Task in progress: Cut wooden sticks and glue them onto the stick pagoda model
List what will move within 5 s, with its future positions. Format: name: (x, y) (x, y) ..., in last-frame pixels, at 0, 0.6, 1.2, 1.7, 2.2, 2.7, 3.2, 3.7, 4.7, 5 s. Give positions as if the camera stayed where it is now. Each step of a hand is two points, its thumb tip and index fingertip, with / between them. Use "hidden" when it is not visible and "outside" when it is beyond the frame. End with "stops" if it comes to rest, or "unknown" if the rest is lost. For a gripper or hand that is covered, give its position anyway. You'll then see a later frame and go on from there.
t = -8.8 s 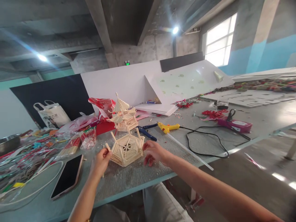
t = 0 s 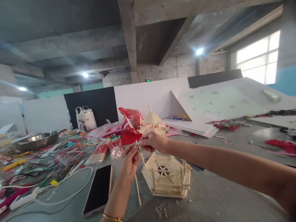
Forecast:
short wooden stick: (136, 145) (138, 146) (139, 147) (139, 148) (139, 148) (141, 149) stops
thin white pen refill: (137, 142) (138, 142) (137, 143) (138, 143) (138, 143) (140, 144) (141, 145) stops
left hand: (139, 147)/(138, 146) (140, 148)/(138, 147) (141, 148)/(139, 149) (140, 148)/(139, 149) (140, 148)/(139, 150) (141, 149)/(140, 151) (143, 150)/(141, 151) stops
right hand: (136, 144)/(142, 147) (138, 143)/(142, 147) (139, 144)/(142, 147) (139, 144)/(143, 148) (138, 144)/(142, 148) (138, 147)/(143, 149) (139, 148)/(145, 148) (142, 149)/(145, 149) (140, 149)/(146, 149) (139, 149)/(146, 148)

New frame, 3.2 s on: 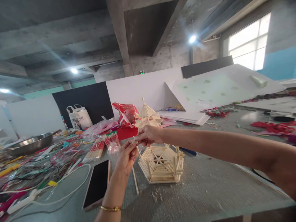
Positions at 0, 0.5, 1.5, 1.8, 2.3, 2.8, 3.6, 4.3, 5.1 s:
blue-handled cutting pliers: (187, 150) (187, 150) (187, 150) (187, 150) (187, 150) (187, 150) (187, 150) (187, 150) (173, 133)
thin white pen refill: (134, 138) (136, 138) (136, 138) (136, 137) (136, 138) (139, 137) (138, 135) (173, 121) hidden
left hand: (137, 143)/(135, 144) (138, 144)/(136, 145) (138, 143)/(137, 144) (138, 143)/(136, 145) (138, 144)/(136, 145) (141, 145)/(138, 147) (140, 142)/(142, 144) (140, 142)/(139, 147) (138, 143)/(138, 147)
right hand: (133, 142)/(139, 141) (136, 143)/(139, 142) (133, 143)/(140, 142) (133, 142)/(139, 141) (134, 142)/(140, 142) (137, 144)/(142, 144) (139, 139)/(143, 141) (172, 127)/(176, 127) unknown

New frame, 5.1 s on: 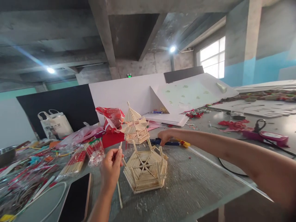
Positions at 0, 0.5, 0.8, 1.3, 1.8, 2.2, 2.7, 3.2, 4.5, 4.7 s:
blue-handled cutting pliers: (156, 137) (149, 129) (135, 131) (121, 150) (120, 149) (120, 149) (119, 148) (120, 148) (118, 147) (118, 147)
short wooden stick: (120, 146) (120, 146) (117, 145) (109, 144) (111, 146) (111, 146) (112, 146) (113, 146) (110, 148) (110, 148)
left hand: (122, 150)/(122, 154) (121, 150)/(121, 155) (118, 149)/(119, 153) (110, 148)/(113, 151) (112, 147)/(114, 152) (113, 147)/(115, 152) (113, 147)/(115, 152) (114, 148)/(115, 153) (111, 148)/(112, 153) (111, 148)/(112, 153)

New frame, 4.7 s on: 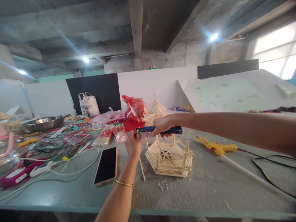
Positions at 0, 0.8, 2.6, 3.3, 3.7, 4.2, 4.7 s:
blue-handled cutting pliers: (155, 129) (147, 130) (192, 142) (191, 140) (195, 125) (193, 121) (184, 121)
short wooden stick: (137, 132) (135, 134) (145, 131) (145, 131) (162, 121) (172, 114) (165, 115)
left hand: (139, 132)/(139, 136) (136, 132)/(136, 135) (146, 133)/(145, 132) (146, 134)/(145, 135) (166, 123)/(163, 125) (175, 116)/(173, 119) (166, 114)/(166, 120)
right hand: (153, 137)/(160, 136) (150, 136)/(154, 133) (184, 148)/(188, 149) (184, 142)/(187, 142) (196, 133)/(207, 138) (197, 130)/(205, 136) (187, 131)/(195, 137)

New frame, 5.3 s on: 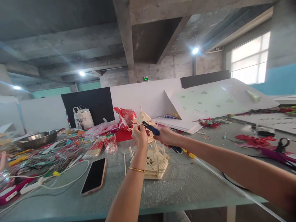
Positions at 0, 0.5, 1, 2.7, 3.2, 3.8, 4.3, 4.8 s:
blue-handled cutting pliers: (154, 130) (158, 125) (156, 127) hidden hidden (163, 144) (161, 145) (162, 142)
short wooden stick: (141, 125) (142, 120) (137, 120) (118, 141) (119, 141) (121, 142) (119, 141) (122, 144)
left hand: (142, 124)/(144, 127) (145, 122)/(143, 124) (141, 123)/(139, 122) (118, 142)/(119, 145) (119, 143)/(121, 144) (121, 144)/(122, 147) (120, 144)/(121, 148) (122, 146)/(123, 148)
right hand: (155, 138)/(157, 141) (153, 131)/(161, 135) (155, 133)/(157, 134) unknown

